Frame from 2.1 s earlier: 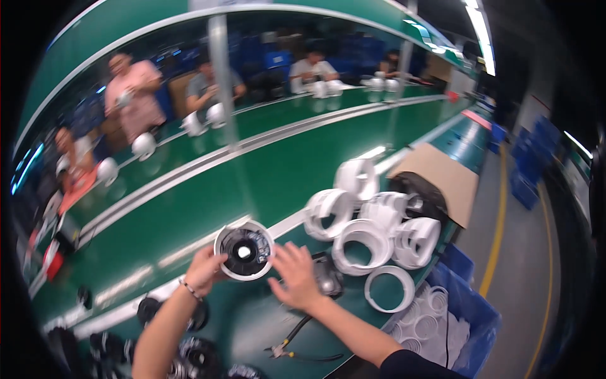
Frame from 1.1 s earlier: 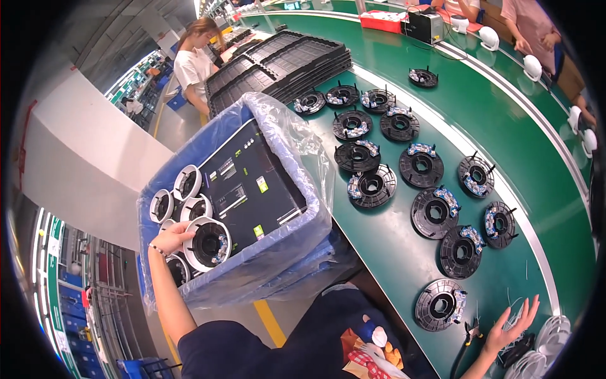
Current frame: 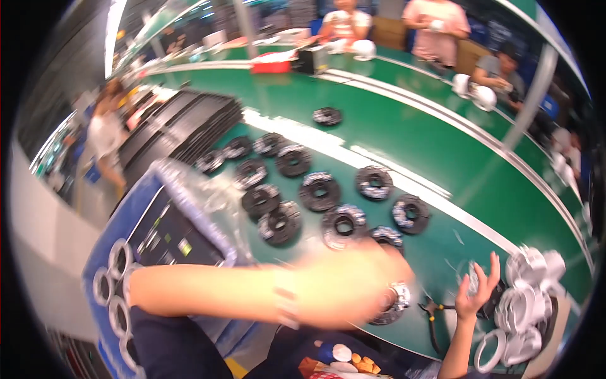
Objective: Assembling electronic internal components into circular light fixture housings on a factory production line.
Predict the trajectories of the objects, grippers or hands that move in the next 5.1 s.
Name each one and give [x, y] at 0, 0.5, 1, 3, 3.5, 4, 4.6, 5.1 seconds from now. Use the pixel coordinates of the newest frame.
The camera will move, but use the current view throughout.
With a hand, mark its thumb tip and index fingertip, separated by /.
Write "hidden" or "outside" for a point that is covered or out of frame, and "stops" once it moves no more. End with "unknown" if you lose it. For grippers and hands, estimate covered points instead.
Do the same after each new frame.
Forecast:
black disc with circuit board: [327, 116] [327, 116] [327, 116] [373, 151] [338, 167] [380, 188] stops
white plastic housing ring: [490, 351] [490, 351] [490, 351] [490, 351] [493, 343] [480, 351] [432, 300] [428, 302]
left hand: [370, 298]/[386, 282] outside unknown
right hand: [471, 277]/[478, 266] [484, 311]/[491, 301] [447, 292]/[452, 281] unknown

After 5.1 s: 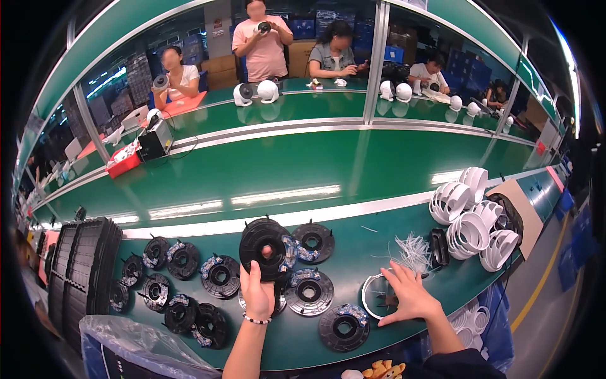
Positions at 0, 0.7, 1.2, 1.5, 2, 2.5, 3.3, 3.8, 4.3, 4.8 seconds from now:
black disc with circuit board: [266, 250] [290, 256] [295, 268] [297, 267] [296, 274] [304, 284] [308, 280] [357, 253] stops
white plastic housing ring: [384, 296] [303, 251] [300, 263] [298, 269] [298, 277] [305, 286] [306, 277] [359, 252] stops
left hand: [253, 260]/[254, 243] [303, 282]/[288, 251] [255, 257]/[288, 243] [258, 259]/[286, 245] [251, 261]/[293, 248] [252, 267]/[299, 255] [265, 261]/[301, 252] [349, 317]/[352, 291] [338, 325]/[351, 302] [347, 321]/[347, 304]
right hand: [382, 322]/[389, 268] [300, 285]/[319, 214] unknown

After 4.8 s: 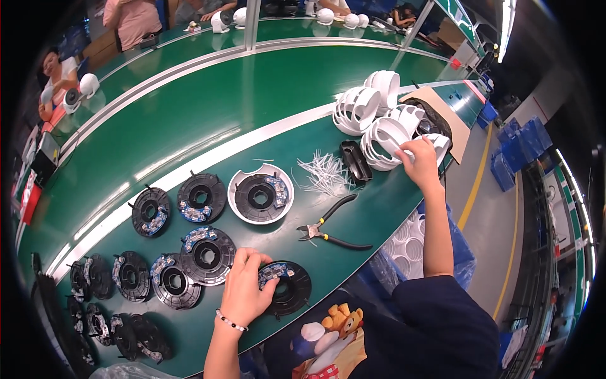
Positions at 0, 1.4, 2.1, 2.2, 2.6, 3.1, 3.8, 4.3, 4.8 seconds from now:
black disc with circuit board: [284, 287] [225, 227] [236, 265] [245, 271] [233, 261] [217, 265] [226, 261] [227, 261] [225, 256]
white plastic housing ring: [391, 140] [317, 257] [298, 236] [263, 255] [239, 255] [247, 241] [237, 255] [230, 261] [226, 255]
left hand: [274, 279]/[265, 260] [227, 259]/[193, 218] [214, 256]/[222, 225] [212, 246]/[233, 231] [189, 250]/[216, 230] [178, 247]/[224, 216] [189, 246]/[224, 224] [182, 244]/[225, 224] [198, 271]/[221, 231]
right hand: [400, 152]/[404, 150] [322, 289]/[299, 228] [304, 285]/[299, 194] [280, 302]/[264, 209] [252, 307]/[244, 211] [257, 297]/[258, 193] [251, 309]/[243, 212] [246, 304]/[225, 223] [236, 300]/[233, 211]

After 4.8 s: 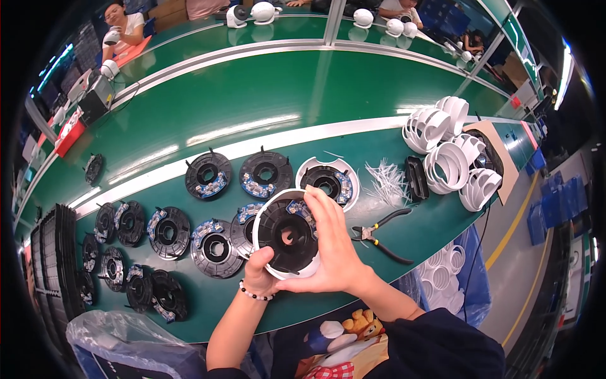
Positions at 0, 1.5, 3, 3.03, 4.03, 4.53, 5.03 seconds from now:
black disc with circuit board: [288, 236] [346, 238] stops
white plastic housing ring: [289, 235] [351, 238] stops
black disc with circuit board: [266, 174] [259, 179] [219, 191] [221, 195] [275, 230] [270, 234] [278, 239]
white plastic housing ring: [447, 166] [466, 173] [436, 229] [432, 225] [289, 227] [271, 237] [280, 244]
left hand: [255, 245]/[286, 212] [252, 161]/[245, 140] [214, 204]/[199, 191] [220, 209]/[202, 193] [225, 216]/[268, 201] [211, 219]/[266, 200] [206, 225]/[271, 203]
right hand: [281, 281]/[309, 195] [451, 186]/[454, 187] [415, 271]/[437, 194] [415, 270]/[435, 184] [280, 279]/[294, 186] [271, 284]/[280, 201] [288, 285]/[280, 204]

